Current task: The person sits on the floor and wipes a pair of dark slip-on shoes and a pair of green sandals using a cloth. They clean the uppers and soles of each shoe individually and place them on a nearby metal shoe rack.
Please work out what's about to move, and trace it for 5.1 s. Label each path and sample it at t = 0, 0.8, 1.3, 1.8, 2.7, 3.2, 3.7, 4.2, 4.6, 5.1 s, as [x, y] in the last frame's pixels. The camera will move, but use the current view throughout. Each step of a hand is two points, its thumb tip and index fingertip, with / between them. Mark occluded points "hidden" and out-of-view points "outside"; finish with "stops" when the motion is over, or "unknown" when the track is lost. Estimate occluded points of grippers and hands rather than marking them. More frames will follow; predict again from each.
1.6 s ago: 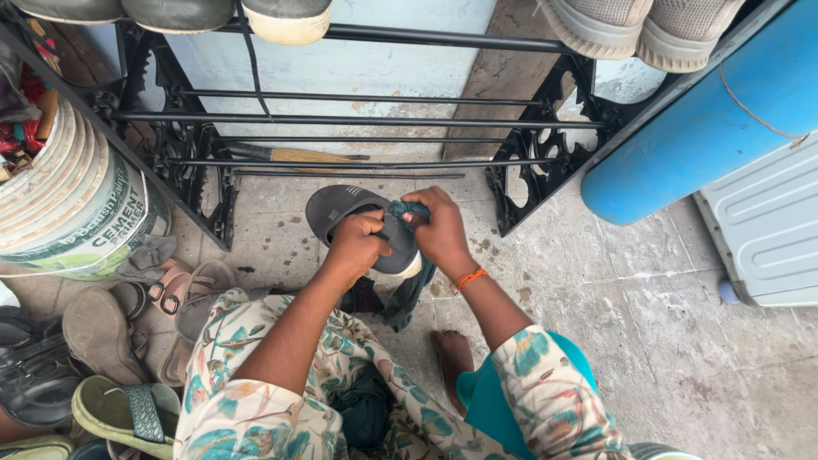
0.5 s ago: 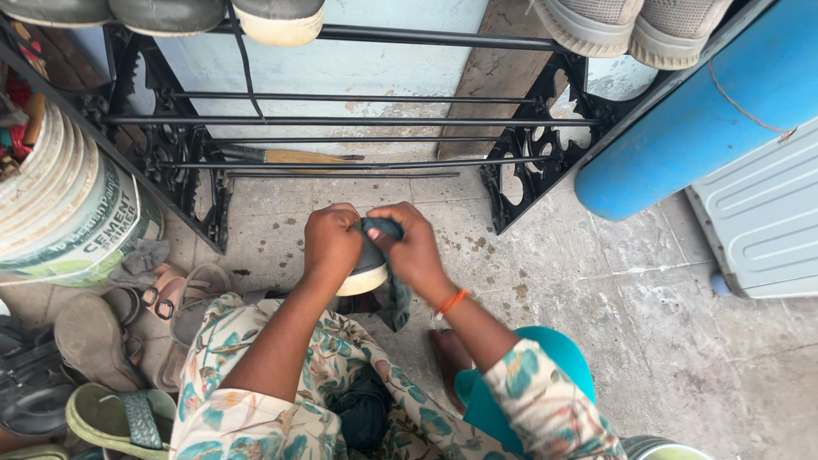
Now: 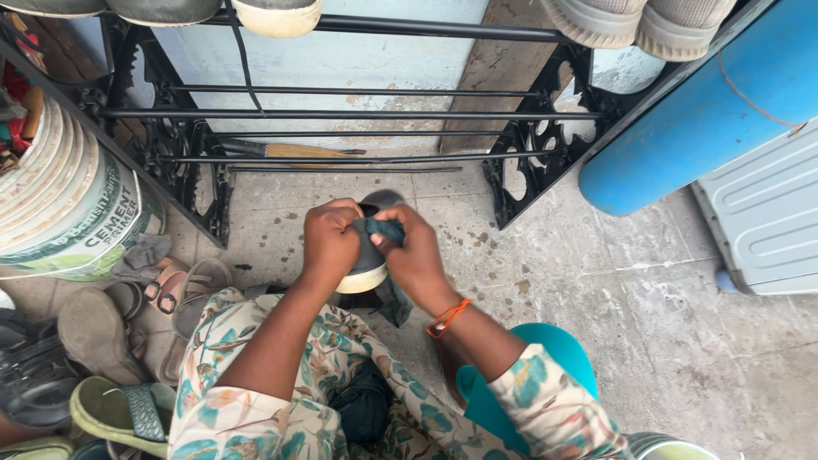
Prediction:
dark slip-on shoe with cream sole: [368, 245] [363, 208] [329, 216] [386, 252] [361, 249] [342, 255] [367, 233] [357, 243] [328, 230] [312, 239]
dark teal cloth: [389, 262] [397, 264] [401, 266] [416, 277] [385, 299] [402, 295] [403, 295] [383, 282] [379, 285] [375, 304]
left hand: [349, 231]/[357, 227] [332, 215]/[342, 205] [341, 223]/[351, 213] [357, 244]/[376, 239] [333, 249]/[355, 242] [304, 243]/[321, 238] [368, 224]/[377, 206] [362, 185]/[355, 213] [352, 185]/[342, 218] [300, 171]/[295, 217]
right hand: [379, 236]/[383, 220] [387, 228]/[394, 212] [405, 216]/[403, 199] [406, 204]/[412, 197] [393, 232]/[393, 221] [368, 286]/[361, 228] [384, 248]/[385, 222] [376, 256]/[375, 239] [384, 243]/[385, 233] [375, 267]/[370, 263]

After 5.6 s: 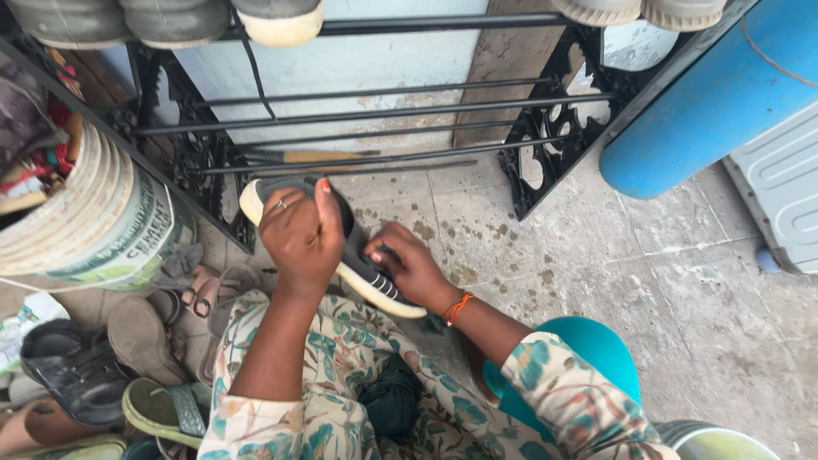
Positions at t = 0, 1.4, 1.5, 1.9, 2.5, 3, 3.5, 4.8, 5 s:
dark slip-on shoe with cream sole: [343, 249] [402, 182] [394, 181] [400, 182] [380, 163] [390, 162] [380, 166] [417, 194] [417, 199]
dark teal cloth: [387, 262] [410, 306] [409, 306] [416, 235] [368, 250] [409, 299] [412, 295] [403, 214] [418, 305]
left hand: [318, 182]/[320, 220] [368, 208]/[377, 221] [359, 204]/[371, 216] [368, 202]/[377, 214] [333, 190]/[347, 213] [345, 194]/[357, 217] [339, 197]/[352, 221] [374, 205]/[383, 231] [385, 208]/[379, 236]
right hand: [377, 261]/[374, 256] [423, 200]/[414, 210] [417, 205]/[432, 221] [416, 185]/[413, 173] [384, 252]/[378, 225] [390, 223]/[405, 223] [394, 215]/[414, 221] [401, 215]/[414, 208] [409, 210]/[421, 205]

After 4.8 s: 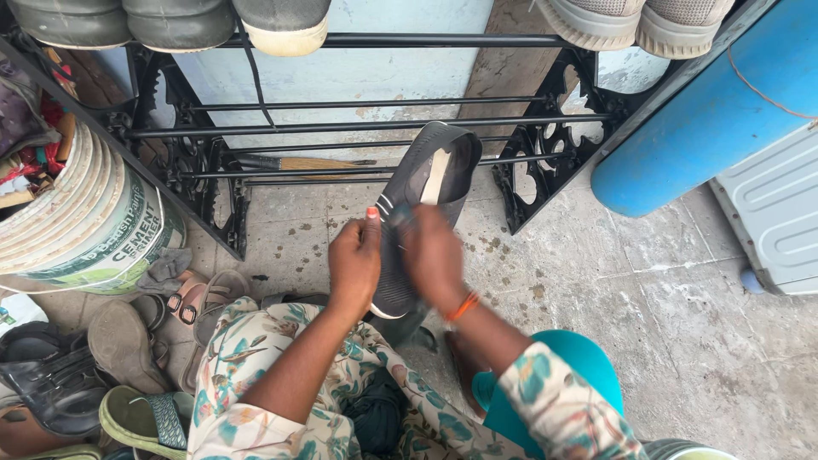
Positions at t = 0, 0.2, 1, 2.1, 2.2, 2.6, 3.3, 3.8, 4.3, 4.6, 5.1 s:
dark slip-on shoe with cream sole: [418, 204] [417, 210] [411, 208] [407, 212] [408, 221] [389, 237] [388, 239] [384, 247] [393, 201] [375, 202] [391, 195]
dark teal cloth: [403, 224] [413, 316] [413, 311] [409, 225] [425, 297] [434, 280] [428, 281] [416, 281] [406, 259] [398, 266] [395, 292]
left hand: [374, 214]/[381, 240] [385, 217]/[378, 245] [375, 220]/[373, 240] [365, 215]/[370, 244] [367, 217]/[373, 244] [356, 213]/[356, 242] [351, 216]/[357, 233] [378, 241]/[363, 206] [379, 214]/[384, 235] [367, 207]/[369, 220] [384, 206]/[391, 214]
right hand: [401, 225]/[414, 218] [409, 220]/[420, 216] [397, 227]/[410, 224] [412, 225]/[425, 220] [428, 206]/[443, 206] [423, 258]/[426, 214] [405, 259]/[423, 234] [395, 234]/[416, 225] [390, 228]/[407, 222] [379, 249]/[395, 233] [391, 210]/[405, 202]

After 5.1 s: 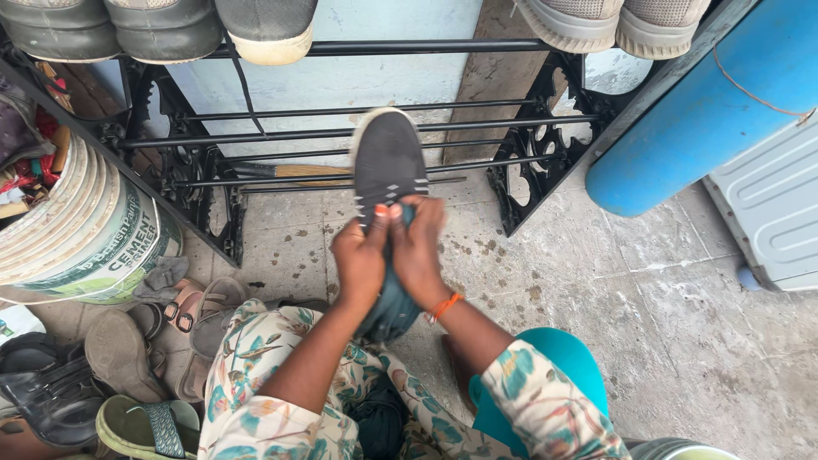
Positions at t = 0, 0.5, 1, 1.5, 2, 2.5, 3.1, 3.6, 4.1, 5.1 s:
dark slip-on shoe with cream sole: [389, 198] [384, 196] [396, 201] [410, 203] [398, 197] [355, 188] [351, 191] [363, 231] [373, 240] [381, 236]
dark teal cloth: [394, 294] [406, 290] [420, 287] [418, 304] [401, 299] [372, 264] [378, 288] [410, 299] [448, 261] [416, 244]
left hand: [382, 209]/[389, 217] [375, 211]/[387, 230] [394, 220]/[403, 234] [407, 235]/[405, 250] [392, 221]/[387, 244] [339, 198]/[353, 222] [332, 201]/[350, 223] [377, 212]/[351, 210] [360, 190]/[360, 223] [337, 195]/[367, 183]
right hand: [389, 213]/[403, 205] [404, 214]/[417, 207] [414, 199]/[424, 196] [415, 201]/[418, 193] [400, 223]/[400, 204] [359, 244]/[365, 229] [353, 272]/[357, 249] [408, 287]/[398, 262] [461, 194]/[474, 171] [400, 205]/[413, 173]

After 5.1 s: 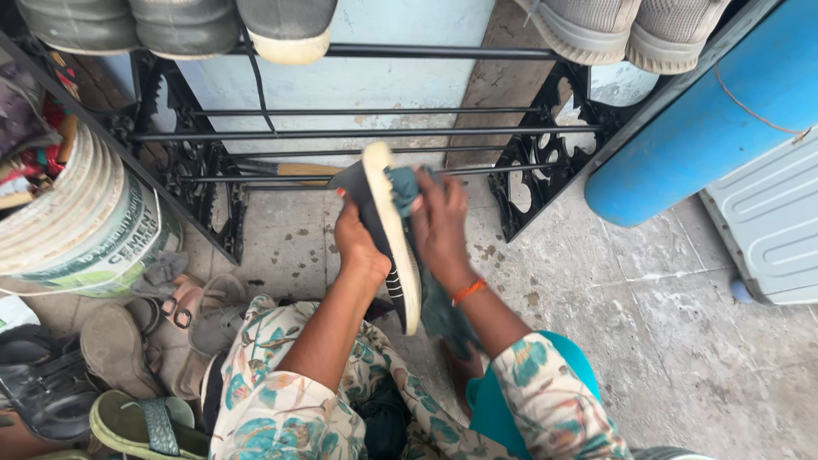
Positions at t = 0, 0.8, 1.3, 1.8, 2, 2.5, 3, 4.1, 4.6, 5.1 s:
dark slip-on shoe with cream sole: [386, 234] [398, 242] [412, 243] [371, 218] [381, 219] [416, 266] [424, 224] outside outside outside
dark teal cloth: [422, 243] [419, 214] [444, 253] [408, 215] [426, 273] [431, 239] [456, 186] [597, 60] [522, 93] [439, 94]
left hand: [343, 192]/[372, 181] [361, 190]/[390, 200] [376, 196]/[405, 196] [331, 186]/[365, 183] [342, 194]/[370, 188] [405, 215]/[416, 238] [425, 250]/[402, 251] [415, 220]/[445, 194] [405, 210]/[431, 175] [412, 189]/[413, 149]
right hand: [407, 204]/[421, 172] [408, 204]/[426, 189] [443, 174]/[456, 161] [406, 216]/[414, 202] [424, 214]/[430, 209] [430, 181]/[440, 172] [459, 215]/[455, 163] [558, 76]/[663, 0] [537, 6]/outside [456, 86]/[432, 64]

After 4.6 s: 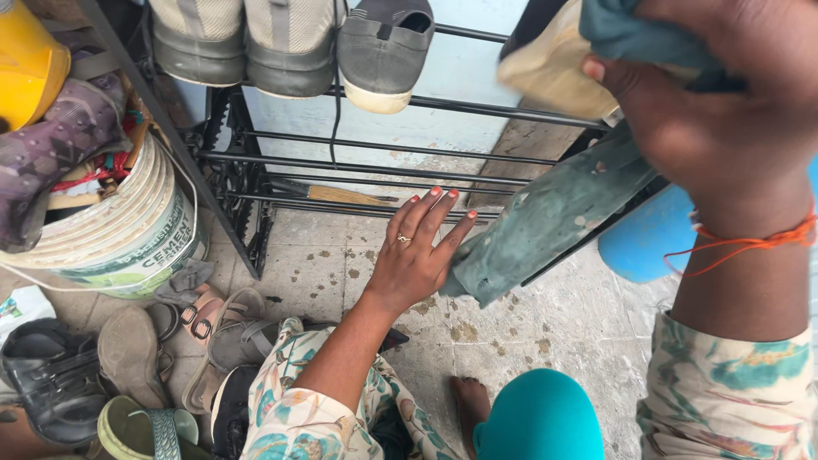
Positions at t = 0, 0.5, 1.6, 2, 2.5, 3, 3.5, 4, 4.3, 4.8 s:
dark slip-on shoe with cream sole: [562, 57] [483, 71] [489, 66] [498, 88] [502, 84] [500, 69] [471, 36] [450, 45] [450, 45] hidden
dark teal cloth: [588, 166] [487, 144] [487, 148] [472, 203] [470, 197] [471, 214] [452, 148] [464, 221] [461, 203] [386, 275]
left hand: [443, 243]/[475, 215] [452, 225]/[460, 190] [443, 223]/[441, 202] [444, 224]/[442, 207] [441, 225]/[438, 210] [440, 223]/[444, 197] [440, 225]/[440, 205] [448, 225]/[434, 182] [446, 222]/[444, 185] [444, 188]/[434, 182]
right hand: [608, 100]/[636, 47] [503, 139]/[486, 118] [486, 145]/[503, 92] [480, 168]/[474, 130] [490, 155]/[481, 114] [489, 169]/[477, 138] [469, 111]/[450, 76] [462, 222]/[469, 196] [473, 203]/[456, 209] [433, 242]/[436, 195]

